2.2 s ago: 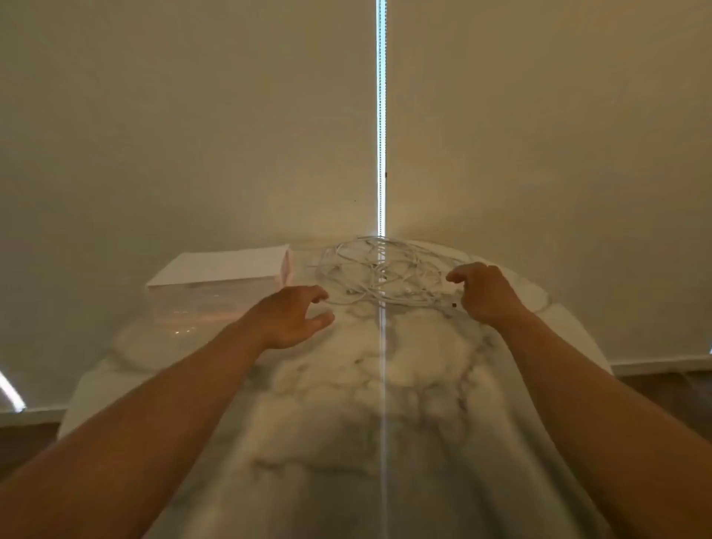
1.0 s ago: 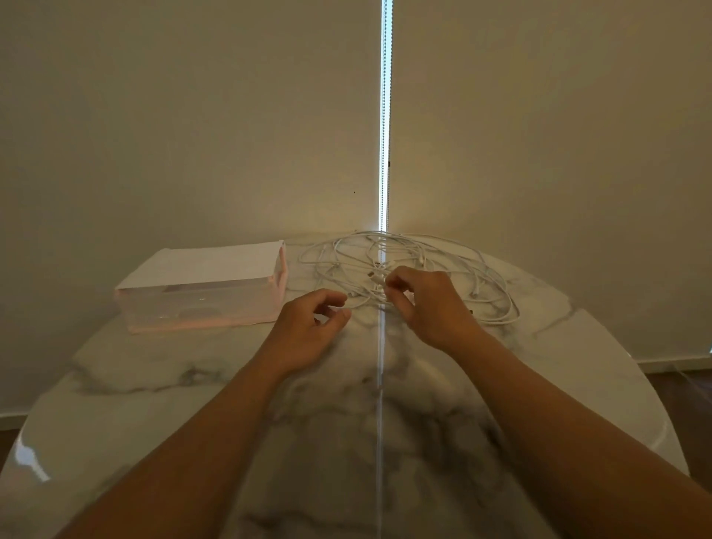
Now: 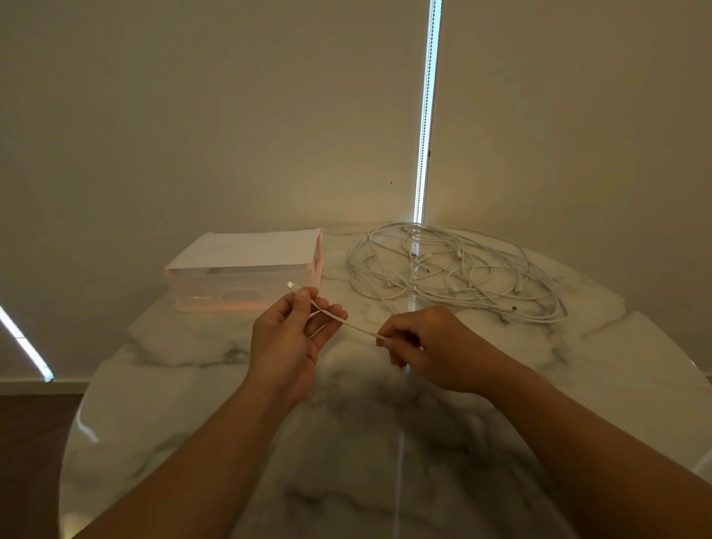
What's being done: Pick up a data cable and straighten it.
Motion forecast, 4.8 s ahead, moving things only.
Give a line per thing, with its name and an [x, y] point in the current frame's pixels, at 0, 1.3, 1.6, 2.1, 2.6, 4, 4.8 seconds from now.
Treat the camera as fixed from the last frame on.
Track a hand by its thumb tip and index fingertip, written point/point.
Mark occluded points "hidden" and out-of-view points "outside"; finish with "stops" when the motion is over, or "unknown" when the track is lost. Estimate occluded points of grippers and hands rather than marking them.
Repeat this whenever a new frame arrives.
white data cable: [376, 335] [377, 371] [377, 391] [445, 327] [482, 322] [489, 367] [513, 363]
left hand: [303, 292]/[319, 292] [254, 279]/[271, 278] [260, 278]/[276, 278] [258, 281]/[276, 280] stops
right hand: [383, 340]/[378, 345] [383, 310]/[393, 302] [366, 319]/[366, 324] [443, 248]/[433, 254] [520, 249]/[495, 254] [498, 259]/[477, 256] [352, 337]/[352, 344]

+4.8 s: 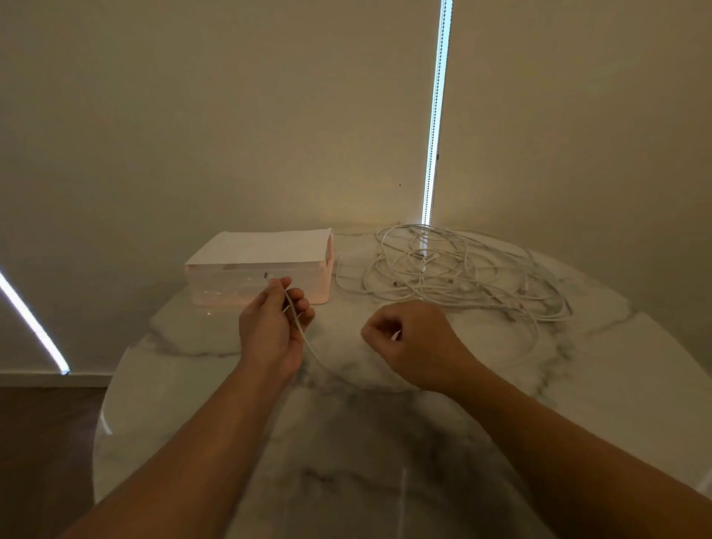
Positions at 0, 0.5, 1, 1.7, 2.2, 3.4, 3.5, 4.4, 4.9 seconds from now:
white data cable: [517, 358] [464, 375] [462, 381] [461, 377] [445, 381] [450, 382] [448, 383] [444, 386] [457, 392]
left hand: [277, 279]/[295, 280] [269, 278]/[293, 279] [278, 291]/[304, 296] [269, 294]/[293, 296] [269, 296]/[292, 300] [240, 304]/[266, 308] [236, 306]/[262, 311] [239, 304]/[261, 308] [213, 306]/[232, 308]
right hand: [363, 330]/[363, 337] [299, 337]/[289, 352] [299, 316]/[293, 346] [290, 323]/[287, 354] [284, 321]/[273, 337] [281, 341]/[280, 375] [283, 350]/[284, 384] [288, 358]/[293, 391] [323, 387]/[338, 418]

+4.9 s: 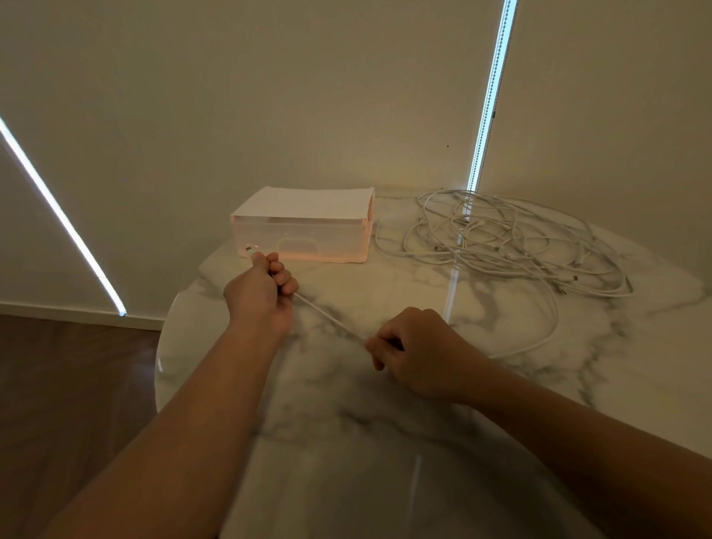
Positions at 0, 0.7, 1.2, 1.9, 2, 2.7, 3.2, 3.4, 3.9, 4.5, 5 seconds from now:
white data cable: [501, 356] [424, 380] [493, 380] [470, 363] [481, 350] [528, 406] [527, 409] [531, 415] [538, 409] [561, 411] [379, 392]
left hand: [260, 254]/[278, 256] [246, 261]/[258, 258] [249, 258]/[267, 261] [248, 254]/[267, 259] [248, 254]/[267, 258] [247, 254]/[266, 259] [251, 251]/[269, 257] [250, 252]/[269, 258] [252, 252]/[271, 258] [260, 249]/[278, 256] [275, 248]/[296, 259]
right hand: [364, 338]/[378, 367] [429, 381]/[454, 417] [495, 275]/[519, 282] [593, 231]/[587, 237] [622, 234]/[616, 241] [497, 262]/[513, 274] [491, 208]/[481, 205] [528, 181]/[514, 176] [589, 237]/[603, 238] [291, 308]/[293, 332] [294, 299]/[284, 315]

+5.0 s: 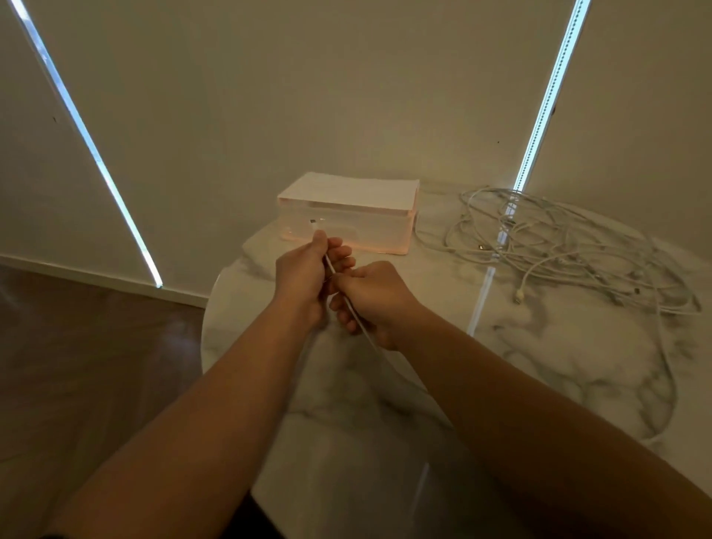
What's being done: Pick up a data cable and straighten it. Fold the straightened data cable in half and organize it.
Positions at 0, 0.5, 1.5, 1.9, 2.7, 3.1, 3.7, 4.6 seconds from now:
white data cable: [417, 386] [416, 384] [432, 359] [433, 371] [448, 398] [435, 404] [458, 407] [512, 446]
left hand: [323, 231]/[342, 244] [319, 249]/[331, 253] [293, 246]/[304, 245] [311, 264]/[289, 288] [446, 380]/[424, 399] [408, 376]/[384, 388] [311, 330]/[295, 349] [513, 431]/[504, 438]
right hand: [339, 284]/[328, 299] [346, 300]/[342, 322] [445, 362]/[449, 390] [446, 375]/[444, 397] [442, 391]/[458, 419] [459, 411]/[468, 431] [512, 431]/[520, 456] [516, 443]/[540, 481]

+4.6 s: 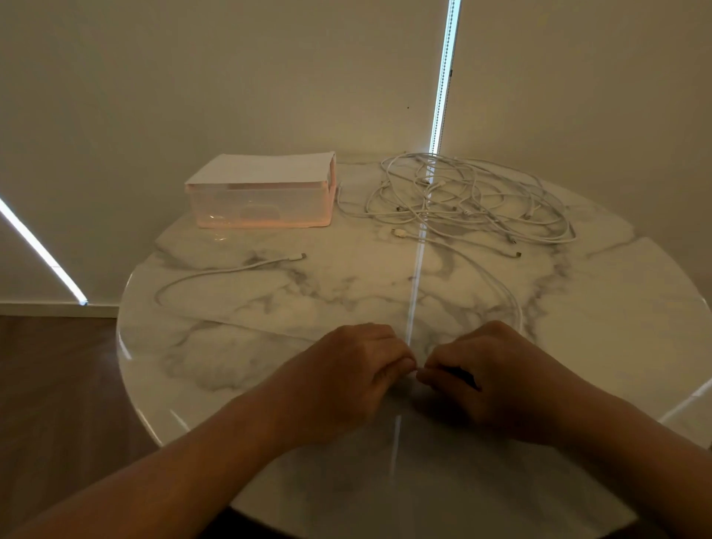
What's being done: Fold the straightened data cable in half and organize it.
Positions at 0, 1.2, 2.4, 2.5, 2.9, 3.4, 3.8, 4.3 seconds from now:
white data cable: [416, 371] [344, 354] [315, 306] [317, 305] [310, 308] [312, 302] [304, 315] [354, 331]
left hand: [413, 358]/[412, 368] [285, 332]/[270, 352] [405, 344]/[413, 320] [421, 347]/[430, 326] [435, 367]/[421, 372] [417, 358]/[406, 361] [406, 354]/[396, 360] [300, 301]/[291, 318]
right hand: [416, 368]/[442, 395] [443, 372]/[448, 386] [461, 359]/[476, 381] [456, 363]/[465, 384] [449, 373]/[459, 392] [450, 370]/[469, 391] [468, 375]/[476, 394] [497, 375]/[490, 384]

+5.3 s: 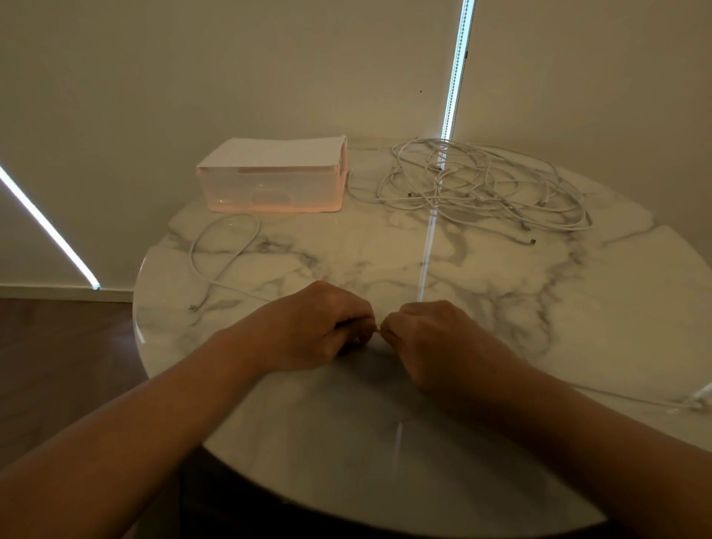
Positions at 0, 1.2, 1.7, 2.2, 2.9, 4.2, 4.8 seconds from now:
white data cable: [376, 329] [379, 317] [369, 329] [398, 333] [421, 341] [319, 289] [343, 303]
left hand: [368, 322]/[365, 336] [351, 302]/[346, 315] [350, 317]/[350, 332] [297, 285]/[295, 290] [273, 263]/[266, 270] [291, 267]/[296, 265] [251, 205]/[261, 201]
right hand: [384, 334]/[381, 340] [367, 316]/[358, 306] [378, 338]/[378, 348] [431, 343]/[456, 371] [463, 355]/[471, 375] [326, 303]/[334, 314] [358, 322]/[377, 335]

